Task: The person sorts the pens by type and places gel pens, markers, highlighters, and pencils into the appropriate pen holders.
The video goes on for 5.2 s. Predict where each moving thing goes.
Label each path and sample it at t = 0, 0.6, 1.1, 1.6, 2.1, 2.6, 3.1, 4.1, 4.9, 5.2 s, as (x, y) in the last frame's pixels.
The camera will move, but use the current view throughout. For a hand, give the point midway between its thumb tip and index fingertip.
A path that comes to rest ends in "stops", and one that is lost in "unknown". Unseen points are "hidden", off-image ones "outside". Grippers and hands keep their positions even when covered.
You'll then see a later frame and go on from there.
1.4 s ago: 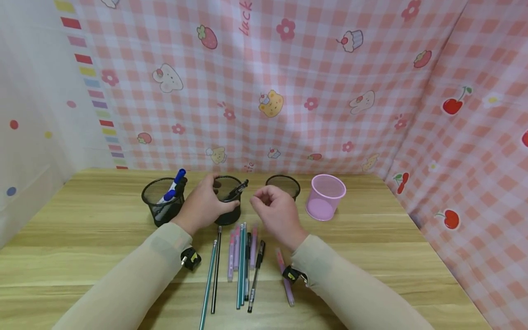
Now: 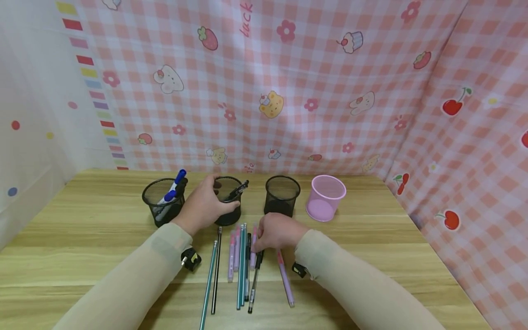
black gel pen: (257, 278) (257, 278) (271, 277) (271, 277) (271, 277) (270, 276) (268, 258) (253, 208) (254, 187) (253, 183)
right hand: (257, 244) (259, 245) (261, 247) (260, 247) (261, 247) (261, 246) (258, 222) (268, 179) (274, 170) (275, 168)

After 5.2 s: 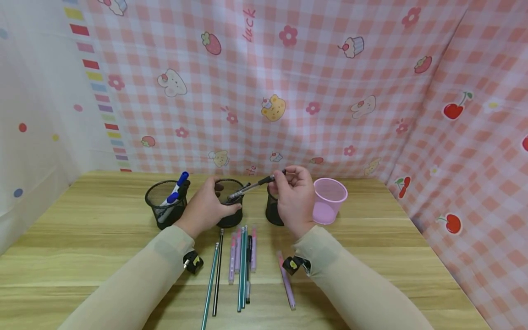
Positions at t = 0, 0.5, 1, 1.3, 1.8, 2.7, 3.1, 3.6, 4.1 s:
black gel pen: (255, 185) (253, 187) (246, 192) (241, 195) (236, 194) hidden hidden hidden hidden
right hand: (277, 170) (272, 173) (262, 180) (258, 183) (257, 185) (244, 226) (244, 236) (244, 239) (243, 243)

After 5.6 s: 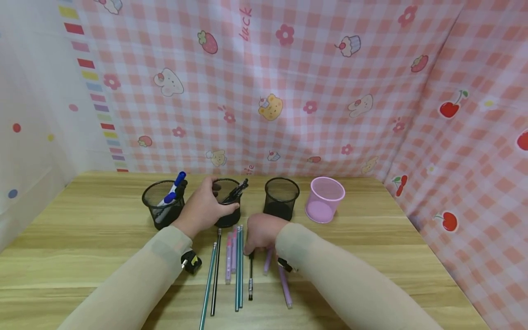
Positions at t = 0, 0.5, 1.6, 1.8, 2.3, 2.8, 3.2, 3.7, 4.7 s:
black gel pen: (251, 270) (253, 269) (254, 261) (253, 250) (250, 225) (249, 207) (248, 195) (249, 184) (243, 190)
right hand: (251, 248) (251, 247) (253, 239) (251, 222) (255, 198) (258, 185) (259, 178) (265, 170) (256, 176)

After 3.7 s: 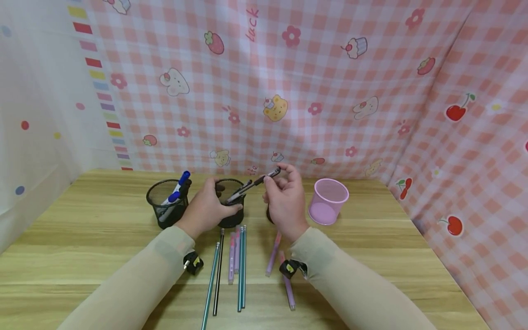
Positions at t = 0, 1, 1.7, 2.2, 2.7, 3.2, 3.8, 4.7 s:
black gel pen: (253, 184) (247, 190) (241, 193) stops
right hand: (269, 171) (261, 176) (254, 181) (252, 183) (250, 186) (248, 190) (247, 193) (262, 185)

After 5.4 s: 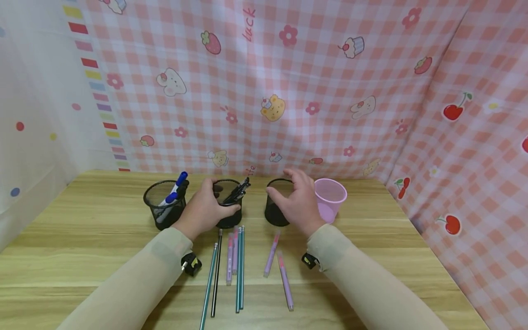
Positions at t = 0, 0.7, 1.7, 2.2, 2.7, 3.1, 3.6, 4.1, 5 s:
left hand: (230, 190) (230, 190) (229, 190) (231, 185) (232, 183) (229, 201) (220, 235) (219, 252) (214, 250)
right hand: (273, 178) (275, 185) (277, 189) (277, 190) unknown

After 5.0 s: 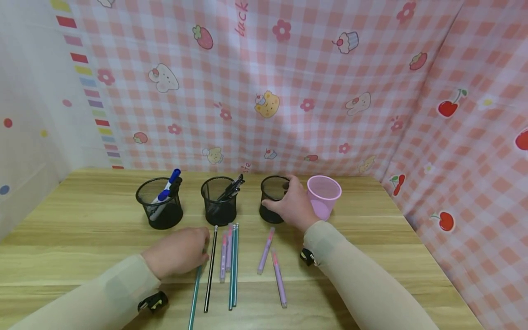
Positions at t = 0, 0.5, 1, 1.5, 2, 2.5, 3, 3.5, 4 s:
teal pencil: (196, 288) (187, 290) (188, 277) (210, 244) (224, 203) (234, 182) (244, 177) (256, 187) (263, 191)
left hand: (208, 248) (204, 250) (208, 228) (208, 199) (203, 175) (208, 164) (221, 164) (233, 172) (242, 179)

